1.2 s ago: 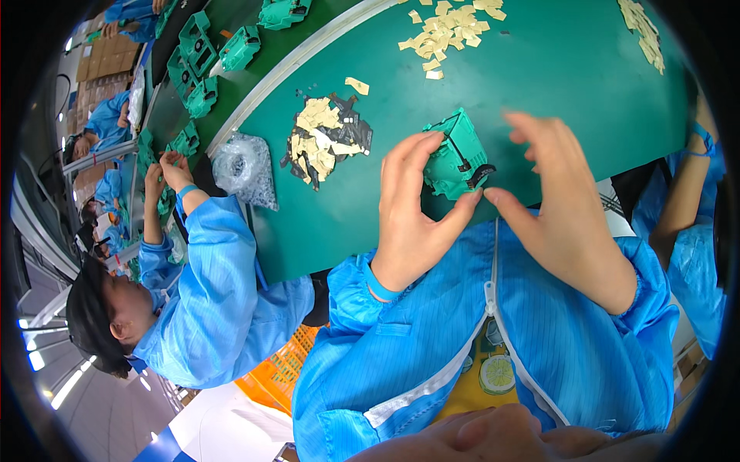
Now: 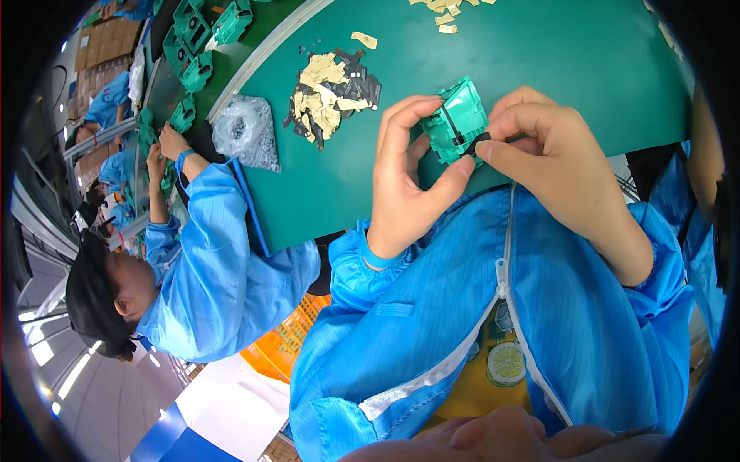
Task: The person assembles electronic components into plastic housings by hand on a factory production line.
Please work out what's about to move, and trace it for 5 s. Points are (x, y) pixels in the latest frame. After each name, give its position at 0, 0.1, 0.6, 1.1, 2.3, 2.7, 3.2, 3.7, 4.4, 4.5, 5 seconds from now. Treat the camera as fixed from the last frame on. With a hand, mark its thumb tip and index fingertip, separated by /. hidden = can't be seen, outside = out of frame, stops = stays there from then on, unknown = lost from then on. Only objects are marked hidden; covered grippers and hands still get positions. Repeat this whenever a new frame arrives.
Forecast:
green plastic housing: (456, 120) (451, 119) (452, 118) (452, 119) (469, 136) (481, 136) (360, 7) outside stops
left hand: (467, 168)/(436, 100) (461, 165)/(434, 104) (457, 166)/(432, 109) (454, 168)/(432, 107) (487, 205)/(462, 138) (511, 227)/(459, 149) (344, 151)/(233, 130) (328, 102)/(304, 85) (363, 18)/(344, 16) (368, 6)/(349, 5) outside
right hand: (487, 148)/(490, 147) (482, 151)/(486, 150) (480, 156)/(484, 149) (480, 158)/(485, 156) (508, 176)/(529, 155) (535, 199)/(540, 153) (302, 4)/outside outside outside outside outside

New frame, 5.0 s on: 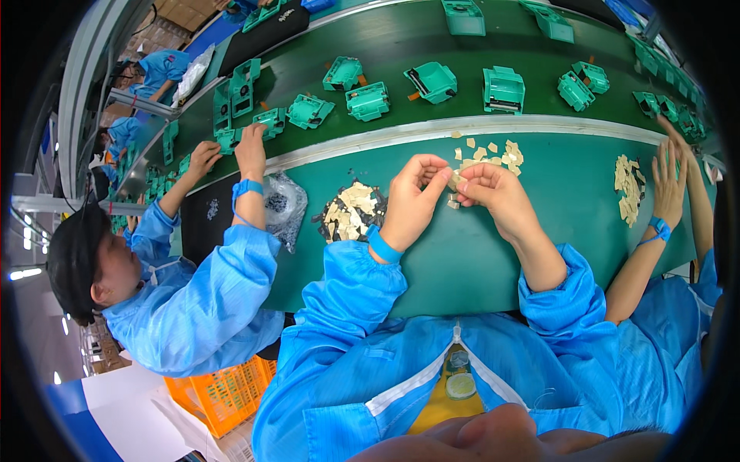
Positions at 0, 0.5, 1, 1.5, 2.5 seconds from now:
small yellow-backed adhesive piece: (456, 180) (446, 174) (442, 177) (470, 161) (444, 174)
left hand: (449, 175)/(445, 165) (437, 181)/(436, 173) (435, 186)/(434, 179) (425, 177)/(421, 177) (438, 184)/(436, 178)
right hand: (461, 182)/(461, 179) (450, 180)/(448, 177) (452, 182)/(449, 179) (475, 161)/(471, 157) (453, 178)/(452, 165)

